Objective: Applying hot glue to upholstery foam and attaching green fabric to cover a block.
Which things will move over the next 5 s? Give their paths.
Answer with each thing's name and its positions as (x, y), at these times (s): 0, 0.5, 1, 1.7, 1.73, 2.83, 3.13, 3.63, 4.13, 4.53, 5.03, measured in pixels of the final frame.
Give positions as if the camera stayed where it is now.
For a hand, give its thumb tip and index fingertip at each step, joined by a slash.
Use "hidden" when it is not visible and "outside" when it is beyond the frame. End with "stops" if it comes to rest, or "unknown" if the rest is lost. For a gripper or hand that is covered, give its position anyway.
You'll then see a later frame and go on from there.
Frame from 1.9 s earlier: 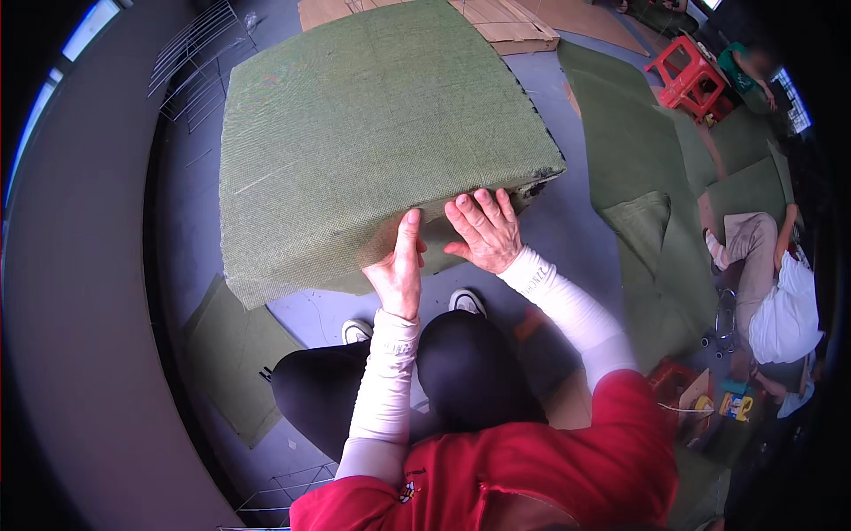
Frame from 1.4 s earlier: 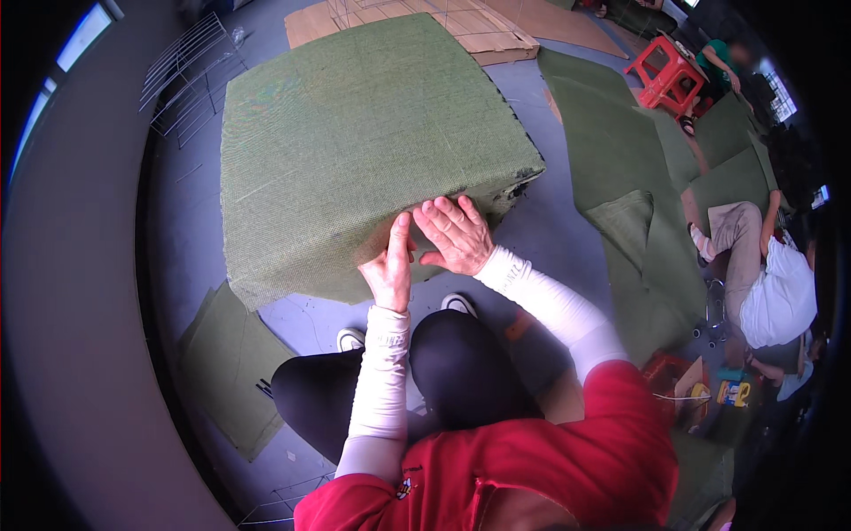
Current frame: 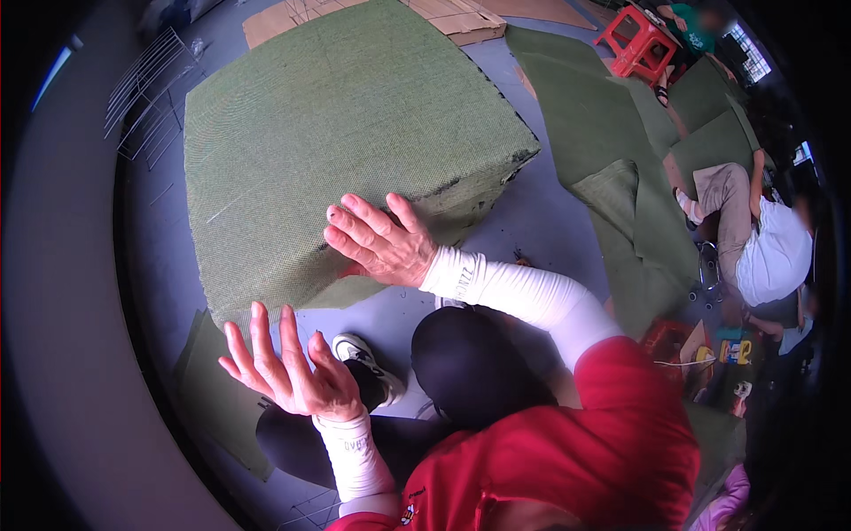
green fabric-covered box frame: (346, 153) (358, 149) (360, 153) (339, 167) (342, 165) (380, 136) (369, 141) (390, 135) (389, 140) (383, 148) (368, 156)
left hand: (325, 311)/(286, 293) (385, 221)/(342, 154) (465, 234)/(460, 223) (324, 255)/(310, 233) (321, 251)/(309, 228) (311, 249)/(294, 225) (302, 255)/(277, 222) (307, 256)/(278, 214) (306, 251)/(281, 210) (314, 248)/(289, 209) (317, 249)/(292, 213)
right hand: (339, 268)/(317, 229) (400, 292)/(390, 258) (462, 177)/(467, 151) (465, 170)/(468, 148) (462, 170)/(465, 148) (441, 204)/(447, 156) (515, 176)/(560, 120) (480, 176)/(488, 108) (491, 161)/(486, 107) (483, 163)/(482, 113) (475, 163)/(479, 111)

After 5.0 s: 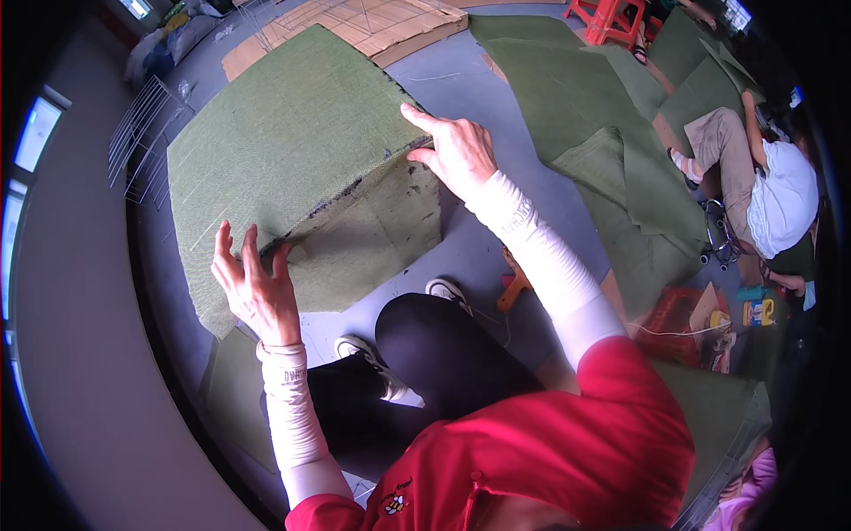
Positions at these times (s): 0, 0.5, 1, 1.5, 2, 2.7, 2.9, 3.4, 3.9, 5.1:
green fabric-covered box frame: (308, 170) (297, 179) (297, 171) (301, 169) (293, 171) (292, 177) (286, 181) (292, 176) stops
left hand: (282, 253)/(252, 226) (423, 151)/(383, 99) (415, 147)/(392, 103) (418, 145)/(394, 104) (397, 145)/(383, 109) (404, 148)/(389, 112) (415, 169)/(378, 105) (402, 164)/(370, 114) (376, 159)/(368, 115) (396, 164)/(366, 116)
right hand: (414, 156)/(406, 107) (420, 150)/(409, 104) (422, 152)/(413, 103) (436, 86)/(443, 44) (391, 111)/(391, 99) unknown

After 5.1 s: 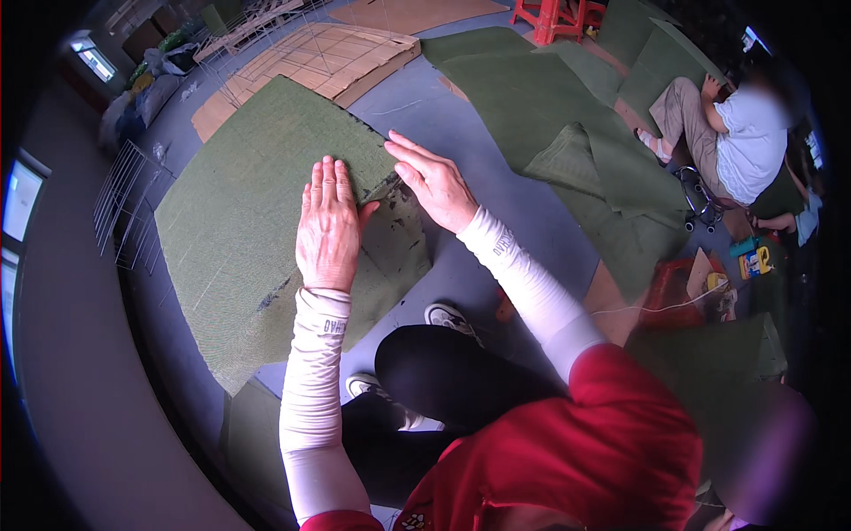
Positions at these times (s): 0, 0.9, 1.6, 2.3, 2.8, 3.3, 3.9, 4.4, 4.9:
green fabric-covered box frame: (282, 226) (286, 227) (298, 232) (298, 233) (300, 232) (303, 233) (298, 233) (303, 234) hidden
right hand: (398, 165)/(388, 143) (406, 171)/(387, 154) (415, 186)/(408, 163) (402, 182)/(400, 171) (397, 185)/(399, 172) (400, 184)/(394, 164) (372, 201)/(409, 155) (377, 194)/(404, 140) (402, 192)/(417, 162)

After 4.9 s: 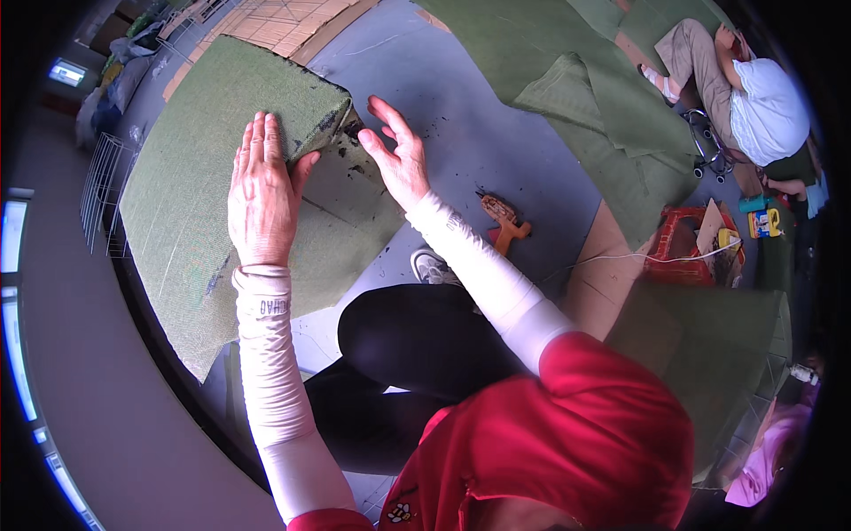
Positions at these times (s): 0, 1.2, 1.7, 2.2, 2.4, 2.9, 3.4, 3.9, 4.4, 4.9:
green fabric-covered box frame: hidden (249, 201) (252, 198) (249, 200) (251, 198) (250, 200) (259, 195) stops
right hand: (356, 135)/(375, 99) (361, 155)/(377, 112) (354, 144)/(361, 114) (348, 131)/(340, 107) (347, 141)/(346, 108) (333, 148)/(335, 113) (325, 155)/(329, 105) (315, 162)/(320, 109) (318, 147)/(331, 92) (317, 146)/(324, 77)

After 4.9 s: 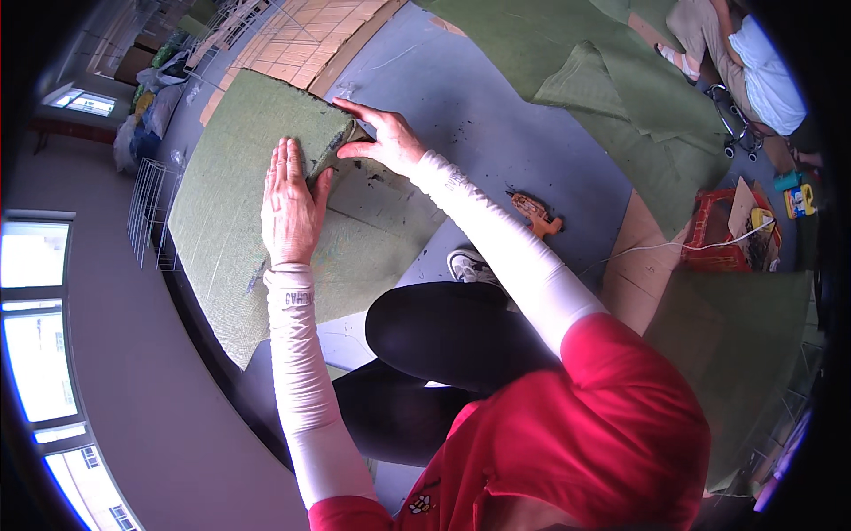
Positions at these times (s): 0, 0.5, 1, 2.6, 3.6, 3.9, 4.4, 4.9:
green fabric-covered box frame: (293, 212) (278, 210) (262, 217) (267, 216) (259, 236) (265, 219) (268, 195) (271, 184)
left hand: (325, 169)/(286, 139) (335, 160)/(296, 132) (338, 158)/(297, 138) (275, 251)/(259, 235) (249, 320)/(224, 312) (255, 314)/(229, 305) (266, 297)/(235, 285) (271, 282)/(242, 272)
right hand: (337, 161)/(336, 100) (347, 147)/(325, 115) (306, 165)/(306, 129) (275, 221)/(267, 180) (279, 239)/(263, 192) (257, 291)/(236, 249) (264, 262)/(241, 219) (260, 251)/(242, 207)

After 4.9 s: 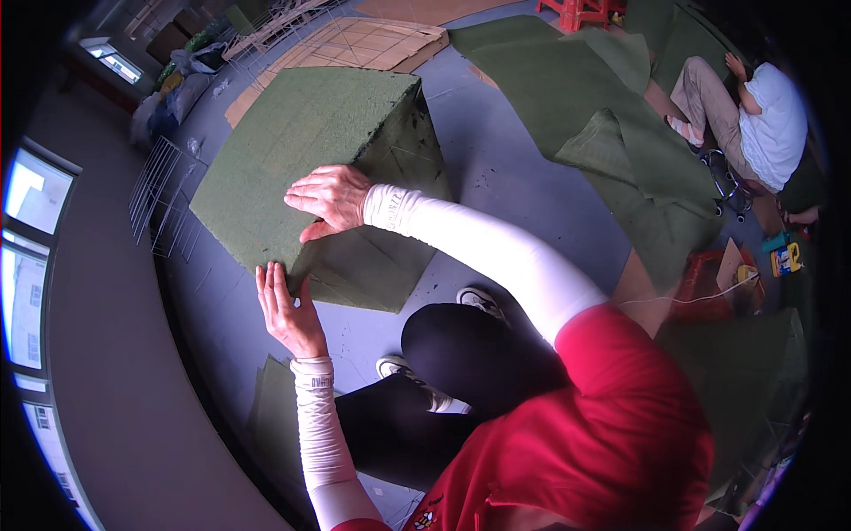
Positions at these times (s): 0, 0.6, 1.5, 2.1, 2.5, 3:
green fabric-covered box frame: (326, 183) (351, 187) (321, 190) (322, 212) (362, 269) (383, 284)
orange hot glue gun: hidden (546, 264) (544, 238) (409, 372) (385, 353) (389, 355)
left hand: (301, 281)/(276, 263) (292, 290)/(264, 269) (286, 298)/(280, 274) (304, 260)/(301, 250) (304, 229)/(299, 233) (310, 225)/(304, 223)
right hand: (300, 245)/(289, 198) (535, 268)/(544, 275) (540, 259)/(544, 246) (442, 310)/(424, 269) (420, 274)/(426, 242) (412, 259)/(406, 232)

